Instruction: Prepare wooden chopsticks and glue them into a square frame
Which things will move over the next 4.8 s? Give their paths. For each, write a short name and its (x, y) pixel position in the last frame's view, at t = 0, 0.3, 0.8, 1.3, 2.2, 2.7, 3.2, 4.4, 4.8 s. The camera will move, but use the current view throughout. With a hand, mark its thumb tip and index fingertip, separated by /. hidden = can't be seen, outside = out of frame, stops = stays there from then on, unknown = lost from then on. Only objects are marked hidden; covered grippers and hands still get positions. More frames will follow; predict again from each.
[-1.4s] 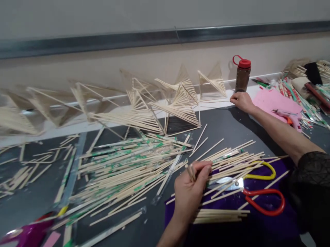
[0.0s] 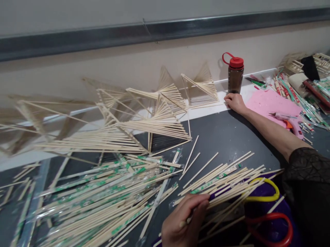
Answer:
single wooden chopstick: (208, 104) (206, 104) (205, 105) (206, 105) (205, 105) (204, 106) (204, 105) (211, 104) (218, 129)
small bunch of wooden chopsticks: (186, 221) (189, 220) hidden hidden (196, 222) hidden hidden (202, 209) (185, 203)
right hand: (227, 100)/(224, 101) (225, 103)/(222, 103) (223, 102)/(221, 103) (223, 101)/(221, 102) (222, 102)/(221, 103) (223, 102)/(220, 102) (222, 102)/(221, 103) (231, 102)/(230, 103) (245, 131)/(244, 133)

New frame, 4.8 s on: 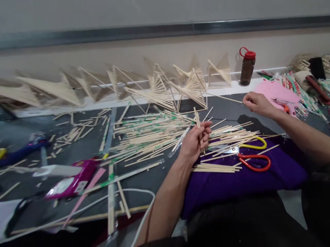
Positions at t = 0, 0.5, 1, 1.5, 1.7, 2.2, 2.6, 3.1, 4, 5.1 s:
single wooden chopstick: (225, 98) (227, 118) (231, 122) (228, 108) (232, 114) (233, 103) (240, 96) (232, 120) (226, 139) hidden
small bunch of wooden chopsticks: (199, 129) (202, 128) (211, 102) (226, 105) (229, 107) (231, 103) (225, 100) (230, 127) hidden hidden
left hand: (208, 127)/(211, 124) (207, 119)/(212, 116) (219, 107)/(219, 106) (234, 108)/(237, 107) (237, 109)/(240, 107) (239, 105)/(241, 103) (235, 103)/(234, 103) (233, 134)/(233, 137) (223, 129)/(224, 126) (232, 133)/(234, 132)
right hand: (245, 102)/(244, 105) (245, 121)/(245, 123) (254, 117)/(253, 118) (237, 96)/(235, 98) (234, 94)/(233, 96) (235, 89)/(235, 90) (250, 75)/(252, 77) (244, 90)/(247, 90) (239, 118)/(240, 117) (260, 158)/(257, 156)

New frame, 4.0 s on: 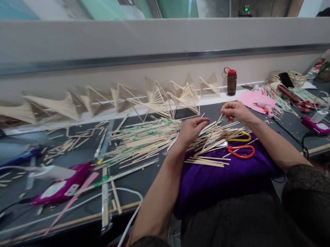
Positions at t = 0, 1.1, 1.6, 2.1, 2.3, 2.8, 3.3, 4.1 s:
scissors with red and yellow handles: (228, 144) (229, 146) (238, 145) (231, 133) (228, 128) (220, 115) (227, 112) (222, 129)
single wooden chopstick: (213, 132) hidden hidden hidden hidden (197, 124) (192, 124) (198, 126)
left hand: (210, 125)/(212, 124) (219, 128)/(221, 129) (221, 132)/(222, 132) (216, 130)/(217, 132) (212, 129)/(214, 128) (200, 123)/(200, 124) (196, 117)/(195, 117) (208, 126)/(205, 126)
right hand: (221, 113)/(223, 114) (245, 149)/(244, 148) (245, 148)/(248, 145) unknown

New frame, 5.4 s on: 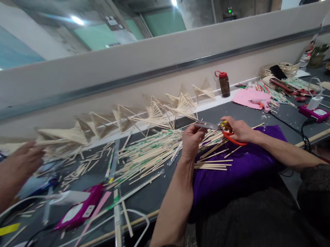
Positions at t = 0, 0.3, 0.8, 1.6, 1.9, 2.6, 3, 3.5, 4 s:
left hand: (206, 130)/(205, 128) (206, 129)/(204, 128) (205, 126)/(206, 128) (208, 129)/(210, 135) (208, 127)/(209, 134) (209, 128)/(208, 130) (210, 129)/(211, 135) stops
right hand: (224, 136)/(220, 122) (221, 136)/(226, 130) stops

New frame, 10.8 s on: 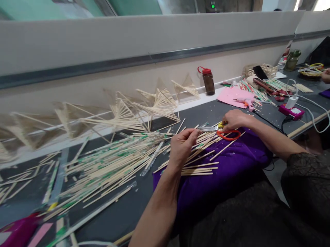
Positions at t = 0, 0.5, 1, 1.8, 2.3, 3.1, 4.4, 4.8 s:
single wooden chopstick: (190, 135) hidden hidden hidden hidden hidden (176, 140) (173, 129)
left hand: (199, 131)/(201, 134) (201, 135)/(203, 137) (198, 134)/(200, 136) (201, 137)/(205, 139) (205, 138)/(206, 139) (203, 135)/(205, 137) (173, 124)/(174, 119) (167, 110)/(166, 107)
right hand: (223, 129)/(225, 125) (214, 107)/(213, 108) (217, 109)/(215, 109) (243, 103)/(245, 106) (247, 112)/(250, 112) (246, 116)/(245, 115) (263, 182)/(257, 194) (199, 152)/(197, 150)

